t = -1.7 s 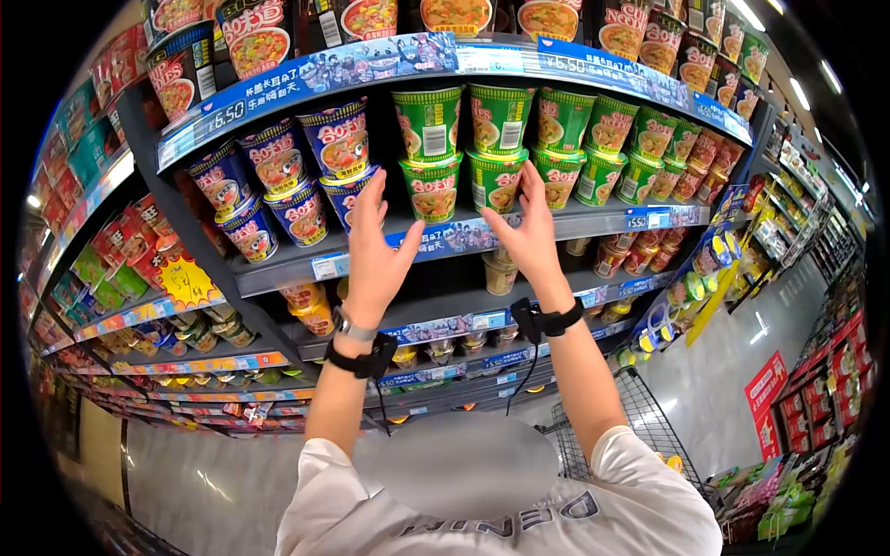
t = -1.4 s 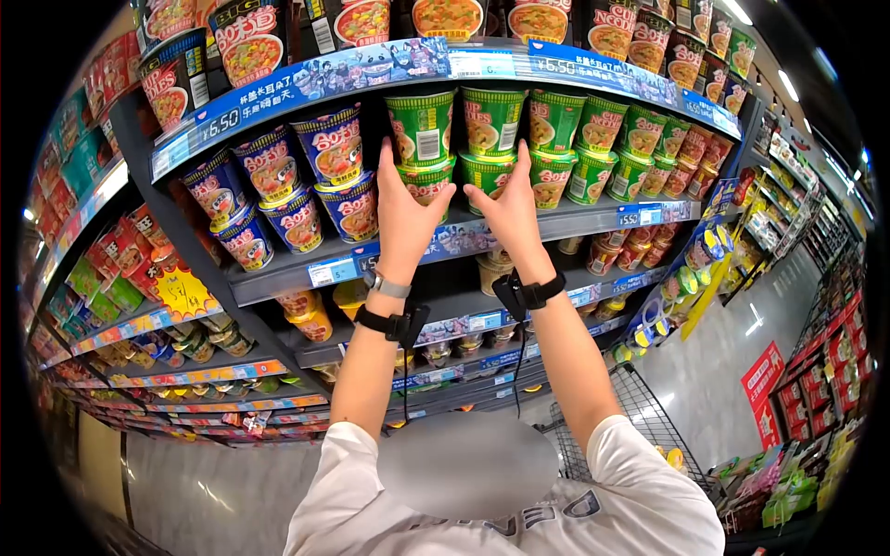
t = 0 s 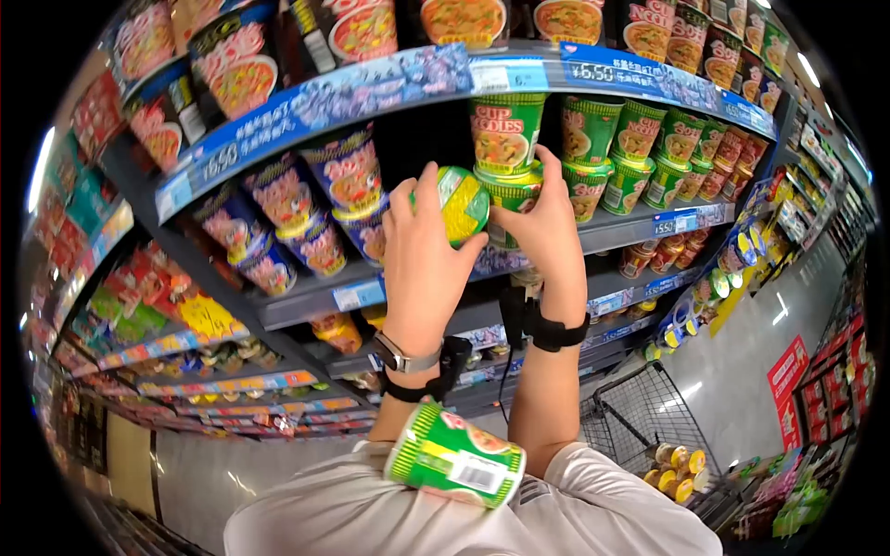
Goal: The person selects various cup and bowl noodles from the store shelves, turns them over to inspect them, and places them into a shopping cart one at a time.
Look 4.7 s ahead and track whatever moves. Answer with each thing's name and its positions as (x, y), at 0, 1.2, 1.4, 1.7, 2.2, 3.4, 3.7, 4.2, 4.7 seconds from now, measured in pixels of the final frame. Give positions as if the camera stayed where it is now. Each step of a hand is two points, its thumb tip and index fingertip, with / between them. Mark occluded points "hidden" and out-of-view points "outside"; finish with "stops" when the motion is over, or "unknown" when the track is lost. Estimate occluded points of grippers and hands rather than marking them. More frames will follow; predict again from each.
green noodle cup: (456, 456) (460, 429) (466, 432) (487, 432) (661, 456) (777, 458) (757, 446) (744, 436) (758, 435)
green noodle cup: (456, 206) (469, 200) (466, 192) (479, 202) (674, 297) (734, 475) (713, 448) (700, 443) (715, 438)
green noodle cup: (506, 132) (437, 133) (469, 149) (530, 182) (660, 278) hidden hidden hidden hidden
green noodle cup: (510, 199) (511, 190) (511, 174) (534, 171) (737, 275) (657, 467) (653, 467) (644, 464) (651, 464)
left hand: (479, 232)/(434, 163) (475, 213)/(441, 158) (479, 210)/(445, 151) (510, 209)/(461, 155) (727, 308)/(709, 249) (755, 475)/(760, 458) (729, 457)/(734, 434) (713, 450)/(716, 427) (733, 444)/(736, 420)
right hand: (494, 202)/(536, 142) (489, 169)/(518, 155) (490, 159)/(529, 136) (520, 157)/(560, 134) (761, 252)/(765, 242) (656, 455)/(653, 476) (650, 457)/(651, 477) (644, 453)/(640, 472) (652, 461)/(648, 465)

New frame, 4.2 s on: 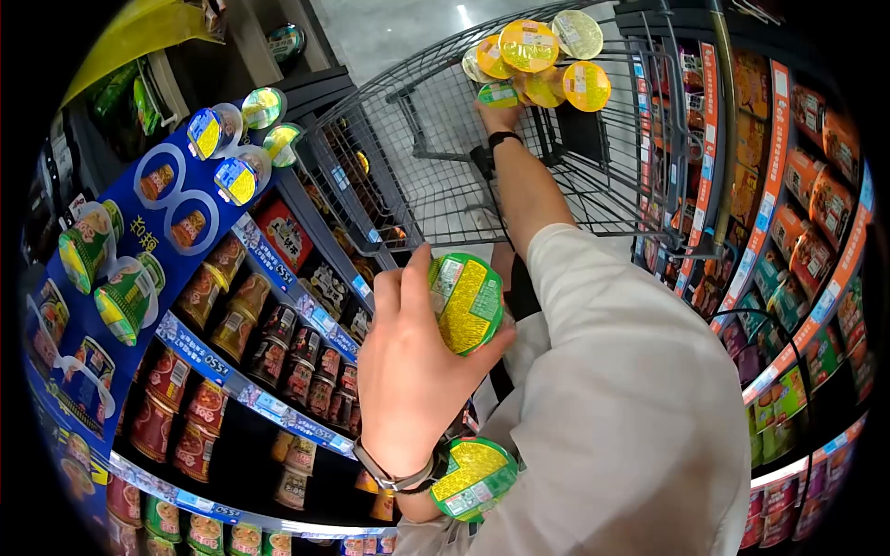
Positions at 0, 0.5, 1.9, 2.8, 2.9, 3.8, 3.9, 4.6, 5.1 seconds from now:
green noodle cup: (473, 477) outside (451, 107) (444, 78) stops
green noodle cup: (463, 303) (461, 355) (369, 372) (423, 381) (423, 378) (427, 351) (428, 347) (370, 254) (371, 121)
green noodle cup: (496, 96) (501, 106) (501, 106) (501, 106) (501, 106) (472, 108) (456, 118) (404, 97) (406, 94)
left hand: (495, 329)/(426, 251) (500, 369)/(402, 296) (367, 372)/(328, 364) (424, 379)/(394, 374) (424, 376)/(394, 370) (431, 353)/(395, 342) (431, 351)/(396, 339) (385, 256)/(338, 244) (388, 125)/(348, 111)
right hand: (476, 94)/(511, 90) (484, 238)/(492, 224) (455, 103)/(455, 90) (452, 86)/(452, 84) (452, 86)/(451, 82) (479, 114)/(478, 126) (465, 121)/(465, 134) (414, 103)/(415, 110) (485, 100)/(480, 101)

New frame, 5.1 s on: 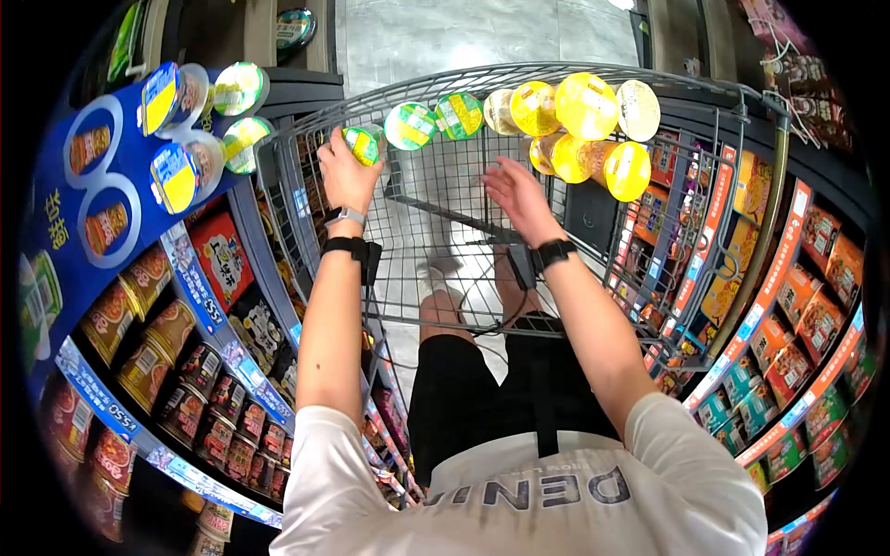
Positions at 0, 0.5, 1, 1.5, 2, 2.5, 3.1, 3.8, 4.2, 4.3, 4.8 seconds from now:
yellow noodle cup: (626, 170) (626, 170) (624, 170) (587, 178) (472, 112) stops
yellow noodle cup: (574, 157) (574, 157) (574, 157) (574, 157) (574, 157) (577, 157) (470, 179) (417, 122) stops
yellow noodle cup: (544, 154) (544, 154) (544, 154) (544, 154) (544, 154) (544, 154) (544, 154) (544, 154) (550, 151) (549, 151) (528, 182)
left hand: (379, 157)/(337, 125) (387, 145)/(344, 112) (390, 142)/(342, 114) (390, 146)/(332, 124) (446, 150)/(427, 127) (461, 121)/(446, 110) (461, 175)/(457, 167) (407, 129)/(401, 116) (396, 128)/(391, 120) (392, 129)/(388, 122) (392, 155)/(373, 148)
right hand: (504, 158)/(495, 157) (585, 192)/(574, 183) (627, 184)/(625, 178) (592, 203)/(607, 189) (488, 129)/(503, 118) (587, 169)/(558, 181) (494, 186)/(489, 201) (538, 166)/(527, 172) (549, 156)/(529, 164) (547, 160)/(531, 169) (538, 192)/(530, 209)

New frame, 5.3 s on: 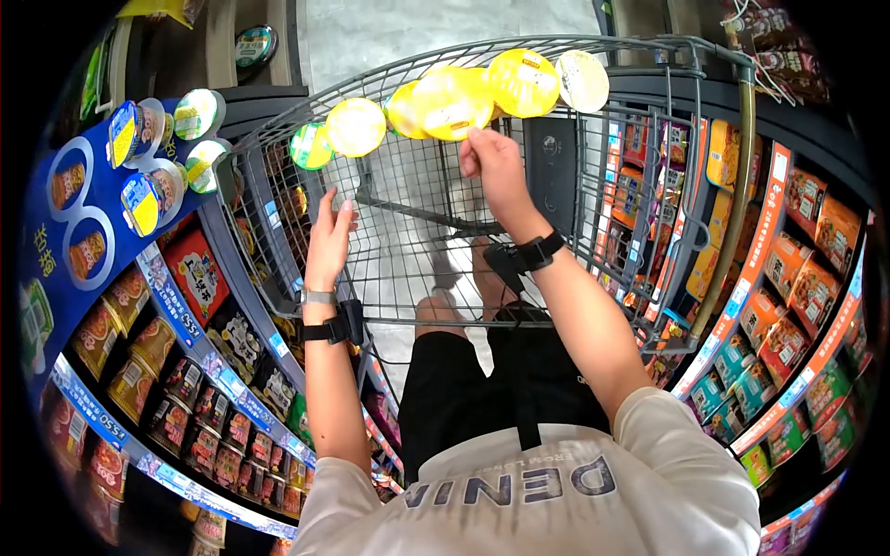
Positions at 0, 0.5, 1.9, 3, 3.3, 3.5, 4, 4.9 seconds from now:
yellow noodle cup: (452, 103) (432, 93) hidden hidden hidden hidden (439, 103) (439, 103)
left hand: (348, 196)/(335, 185) (334, 233)/(325, 214) outside outside outside outside outside outside
right hand: (473, 125)/(461, 151) (468, 114)/(450, 135) outside outside outside outside unknown

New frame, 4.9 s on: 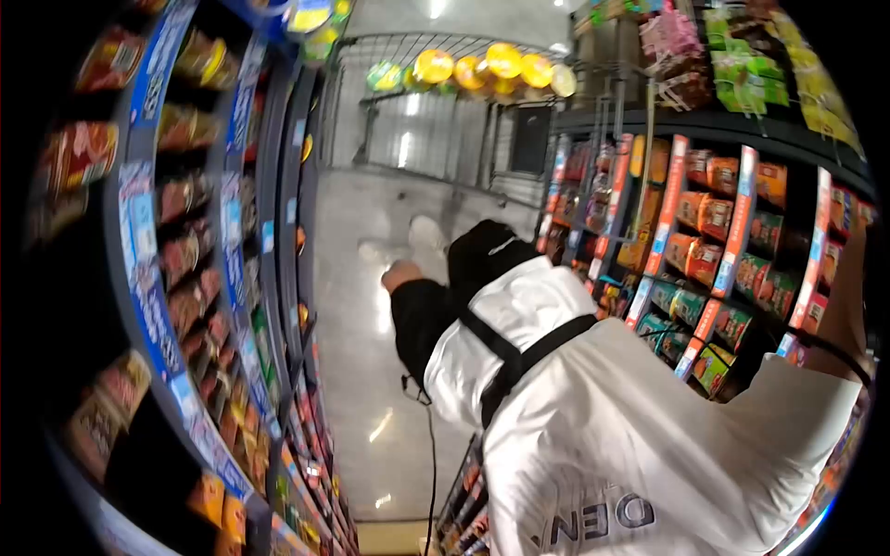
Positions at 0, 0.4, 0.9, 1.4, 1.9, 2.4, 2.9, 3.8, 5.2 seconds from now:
blue noodle cup: outside outside outside outside outside outside outside outside (360, 342)
left hand: (315, 502)/(311, 492) outside outside outside outside outside outside outside (308, 368)/(349, 301)
right hand: (602, 319)/(598, 294) (579, 310)/(571, 280) (564, 348)/(540, 292) (659, 372)/(620, 307) (694, 360)/(663, 294) unknown

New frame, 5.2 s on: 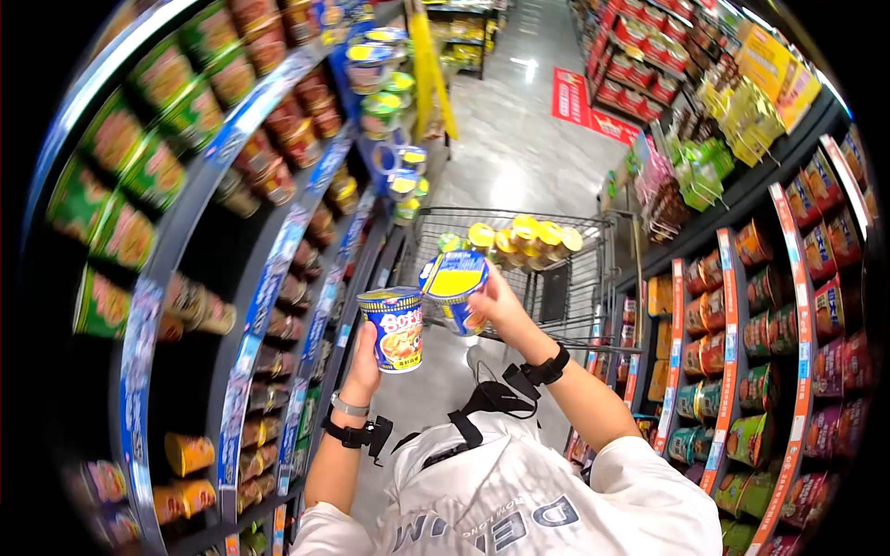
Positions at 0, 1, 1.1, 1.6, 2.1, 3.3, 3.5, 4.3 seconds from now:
blue noodle cup: (456, 289) (577, 292) (576, 291) (499, 247) (447, 228) stops
blue noodle cup: (394, 329) (498, 221) stops
left hand: (360, 316)/(395, 307) (503, 232)/(493, 210) (505, 234)/(494, 212) (463, 245)/(450, 229) (379, 381)/(367, 371) (360, 336)/(354, 352) (307, 369)/(302, 385) (222, 532)/(225, 536)
right hand: (464, 294)/(462, 252) (580, 291)/(598, 274) (577, 291)/(597, 273) (499, 252)/(516, 226) (440, 238)/(455, 214) (484, 273)/(485, 277) (450, 275)/(447, 275) unknown

